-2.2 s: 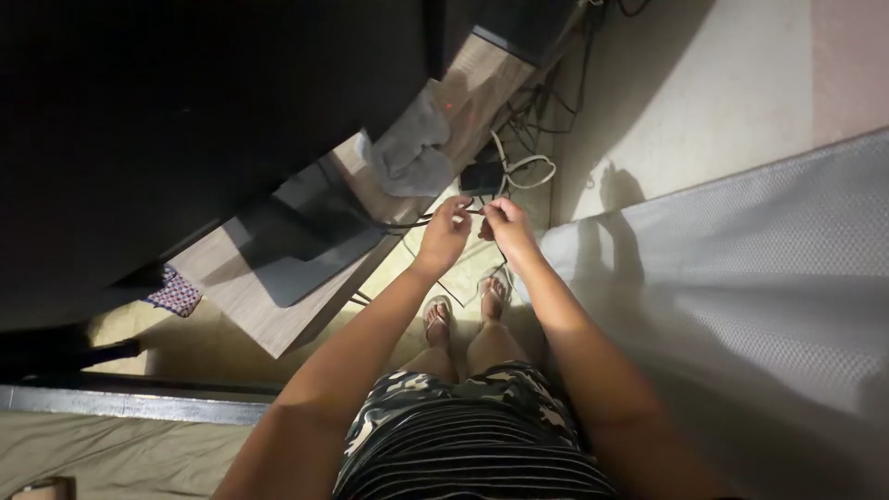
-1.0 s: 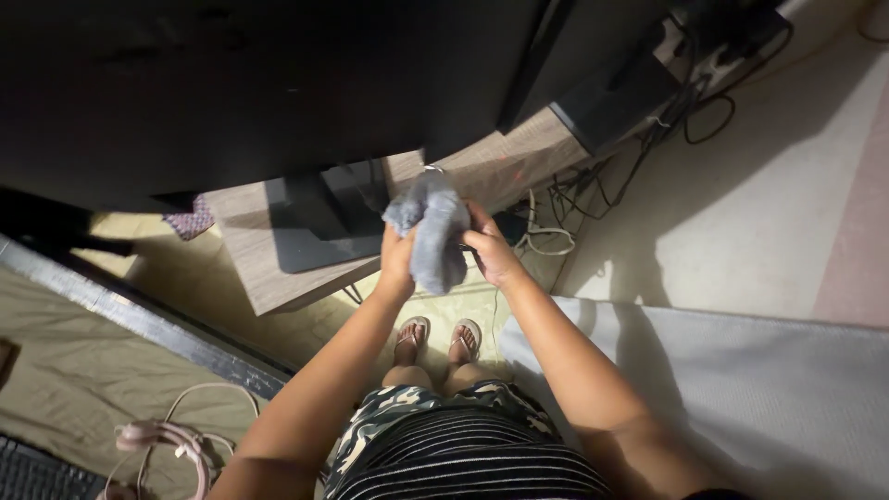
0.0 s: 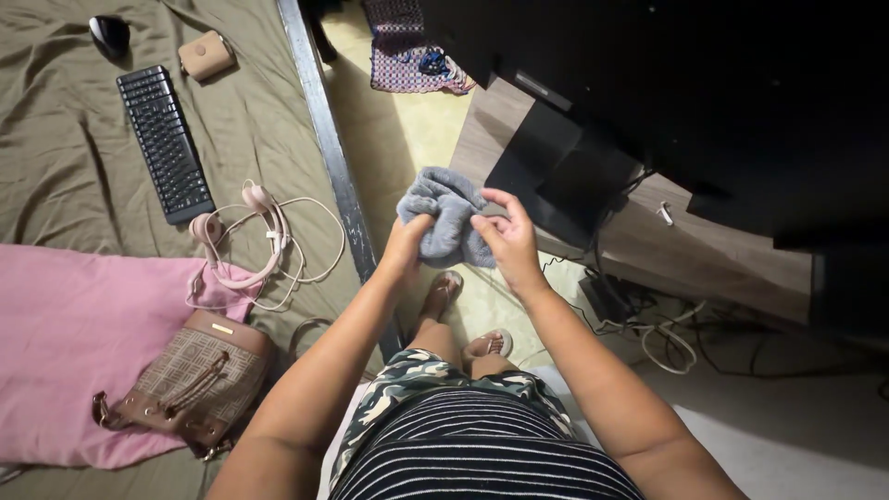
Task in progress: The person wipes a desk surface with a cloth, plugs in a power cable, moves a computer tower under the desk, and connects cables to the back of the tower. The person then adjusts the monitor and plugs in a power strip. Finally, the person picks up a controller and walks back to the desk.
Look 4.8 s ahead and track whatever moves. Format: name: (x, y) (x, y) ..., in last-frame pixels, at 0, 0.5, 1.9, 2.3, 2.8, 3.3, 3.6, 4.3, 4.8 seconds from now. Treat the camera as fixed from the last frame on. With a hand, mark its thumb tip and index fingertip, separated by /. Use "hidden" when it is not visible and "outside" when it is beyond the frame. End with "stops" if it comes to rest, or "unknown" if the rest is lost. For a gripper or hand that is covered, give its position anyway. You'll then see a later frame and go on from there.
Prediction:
gray cloth: (447, 217) (477, 163) (518, 145) stops
thin black cable: (556, 261) hidden (557, 252) (574, 297) (628, 327) (623, 327) (586, 327) (617, 335) (609, 313)
white twist tie: hidden hidden (535, 245) (560, 291) (609, 320) (607, 320) (606, 320) hidden hidden
left hand: (431, 220)/(440, 205) (461, 138)/(465, 138) (545, 252)/(551, 244) (570, 296)/(571, 292) (618, 324)/(617, 321) (598, 360)/(605, 319) (618, 323)/(610, 316) (567, 266)/(554, 248) (575, 266)/(570, 263)
right hand: (473, 222)/(479, 194) (500, 169)/(510, 152) (584, 260)/(583, 254) (597, 299)/(597, 299) (652, 334)/(682, 329) (683, 323)/(665, 318) (666, 329)/(660, 313) (694, 320)/(687, 309) (697, 311)/(700, 303)

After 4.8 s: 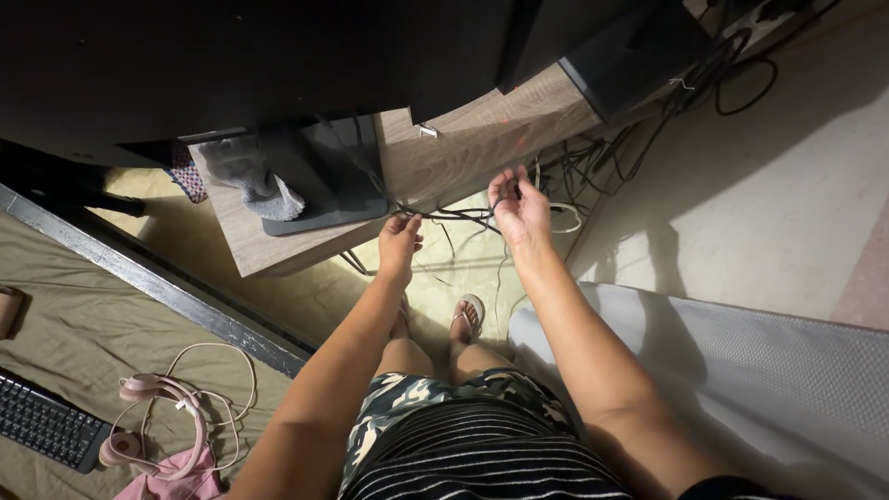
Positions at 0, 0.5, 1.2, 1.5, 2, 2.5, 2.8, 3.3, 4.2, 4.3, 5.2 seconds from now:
thin black cable: (479, 229) (492, 203) (499, 187) (500, 179) (502, 207) (498, 213) (500, 225) (483, 221) hidden hidden hidden
white twist tie: hidden hidden hidden (467, 200) hidden hidden hidden hidden (507, 172) (478, 181) (191, 197)
left hand: (416, 220)/(414, 220) (452, 195)/(465, 190) (444, 184)/(444, 178) (476, 196)/(471, 192) (481, 231)/(479, 215) (471, 225)/(475, 222) (467, 234)/(467, 235) (472, 229)/(475, 224) (500, 177)/(505, 168) (463, 184)/(469, 174) (213, 194)/(212, 185)
right hand: (523, 177)/(519, 168) (517, 166)/(507, 160) (519, 246)/(508, 238) (548, 165)/(544, 164) (532, 182)/(530, 179) (493, 224)/(500, 214) (500, 212)/(500, 215) (482, 225)/(487, 227) (512, 176)/(516, 166) (482, 186)/(484, 181) (190, 209)/(178, 182)

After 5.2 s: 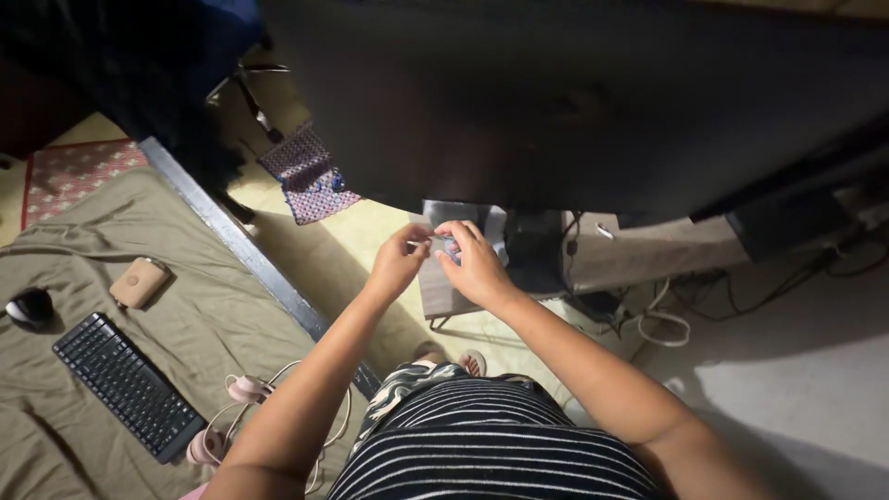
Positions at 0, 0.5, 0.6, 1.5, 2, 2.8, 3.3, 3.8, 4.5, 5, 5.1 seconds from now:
wooden desk: (611, 250) (611, 250) (611, 250) (611, 250) (611, 250) (611, 250) (611, 250) (611, 250) (617, 139) (626, 163) (628, 168)
white twist tie: (425, 243) (317, 197) (307, 174) hidden hidden hidden hidden hidden hidden hidden hidden
left hand: (429, 242)/(429, 234) (313, 176)/(321, 169) (304, 153)/(311, 145) (377, 77)/(386, 78) (391, 119)/(405, 123) (396, 122)/(414, 129) (428, 105)/(456, 96) (431, 106)/(443, 116) (428, 140)/(440, 143) (425, 175)/(436, 175) (424, 181)/(436, 181)
right hand: (439, 255)/(439, 232) (292, 218)/(309, 169) (269, 181)/(297, 136) (319, 86)/(365, 73) (395, 148)/(398, 157) (419, 183)/(416, 189) (423, 162)/(417, 197) (429, 171)/(423, 199) (432, 205)/(430, 232) (435, 246)/(435, 268) (436, 254)/(436, 277)

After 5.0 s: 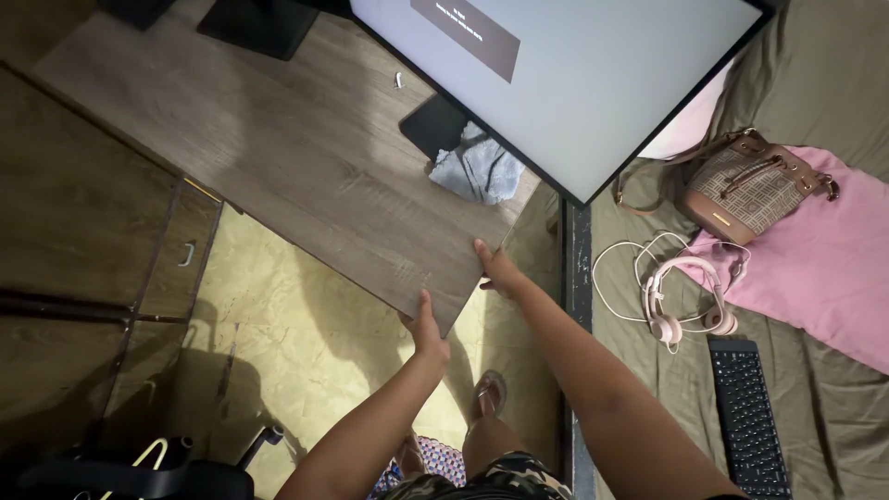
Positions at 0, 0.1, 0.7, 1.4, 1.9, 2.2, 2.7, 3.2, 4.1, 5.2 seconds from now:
wooden desk: (292, 139) (295, 136) (310, 125) (305, 120) (307, 93) (304, 84) (308, 73) (318, 61) stops
left hand: (423, 294)/(402, 305) (431, 289)/(408, 300) (461, 266)/(440, 281) (438, 264)/(415, 258) (451, 237)/(426, 231) (459, 215)/(434, 211) (477, 187)/(449, 189) (492, 167)/(464, 173) (489, 152)/(480, 158) (486, 146)/(488, 150)
right hand: (476, 241)/(483, 243) (482, 236)/(489, 238) (499, 225)/(521, 220) (484, 262)/(487, 268) (496, 227)/(496, 233) (503, 202)/(502, 211) (519, 168)/(518, 180) (532, 147)/(530, 159) (537, 132)/(538, 148) (544, 117)/(545, 129)

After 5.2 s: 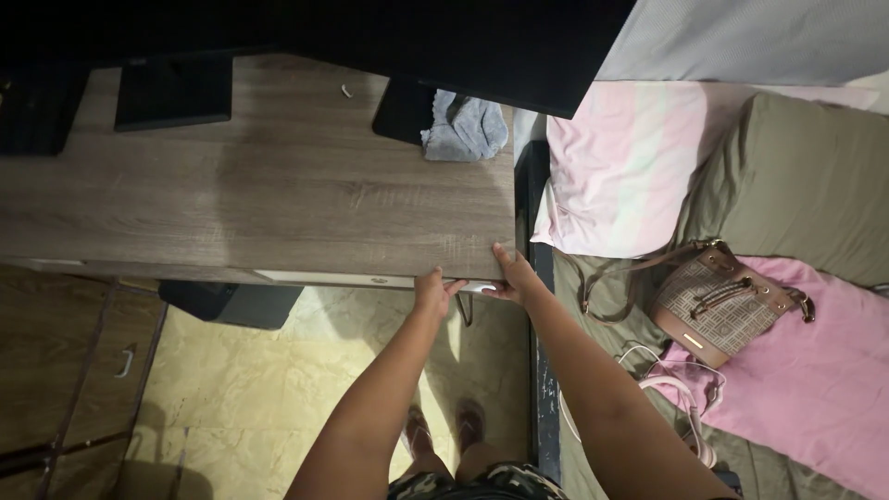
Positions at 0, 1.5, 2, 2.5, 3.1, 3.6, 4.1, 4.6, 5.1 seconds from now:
wooden desk: (250, 169) (269, 223) (269, 223) (269, 223) (269, 223) (269, 223) (269, 223) (269, 223) hidden
black computer tower: (233, 303) (233, 303) (226, 288) (230, 270) (226, 268) (225, 265) (227, 258) (225, 261) (235, 278)
left hand: (438, 266)/(442, 264) (172, 336)/(169, 326) (190, 292)/(177, 280) (184, 288)/(176, 279) (212, 293)/(182, 284) (227, 294)/(184, 278) (235, 276)/(190, 264) (231, 278)/(189, 270) (288, 295)/(286, 284)
right hand: (496, 245)/(500, 249) (206, 321)/(209, 310) (231, 285)/(257, 270) (241, 283)/(272, 261) (248, 266)/(266, 238) (252, 294)/(267, 257) (256, 277)/(269, 240) (248, 272)/(269, 244) (322, 261)/(338, 247)

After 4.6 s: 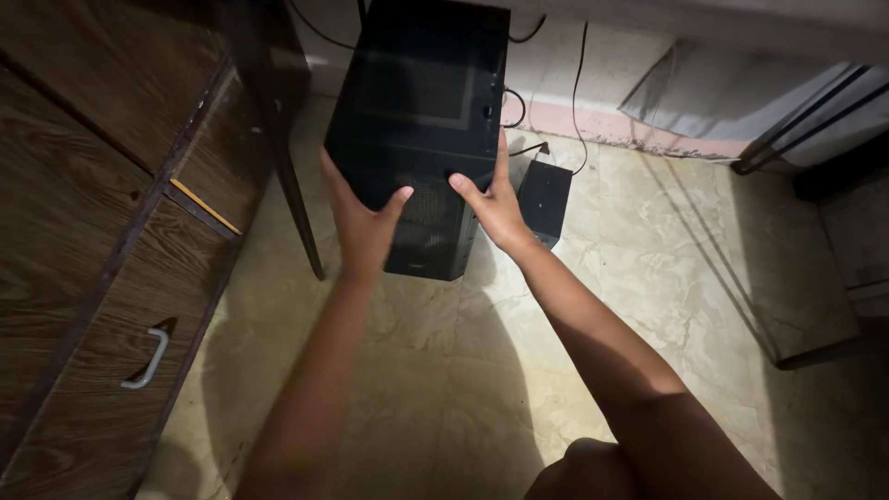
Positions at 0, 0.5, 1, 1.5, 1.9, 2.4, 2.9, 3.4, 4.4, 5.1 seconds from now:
black computer tower: (420, 136) (434, 181) stops
small black power box with red switch: (543, 203) (543, 203) (543, 203) (543, 203) (543, 203) (543, 203) (543, 203) (543, 203) (512, 189) (514, 216)
black power cord: (521, 122) (521, 122) (521, 122) (512, 159) (512, 161) (513, 164) (513, 168) (535, 177) (529, 166) (508, 170)
left hand: (410, 190)/(325, 151) (502, 254)/(506, 229) (509, 253)/(492, 212) (522, 233)/(486, 193) (525, 233)/(490, 198) (524, 227)/(495, 199) (529, 209)/(503, 182) (503, 181)/(501, 186) (510, 216)/(508, 197) (512, 218)/(519, 200)
right hand: (454, 179)/(500, 127) (520, 212)/(553, 190) (502, 202)/(507, 180) (501, 129)/(484, 133) (497, 125)/(484, 130) (526, 118)/(515, 119) (537, 180)/(533, 178) (520, 216)/(515, 205) (500, 224)/(525, 193) (494, 172)/(493, 174)

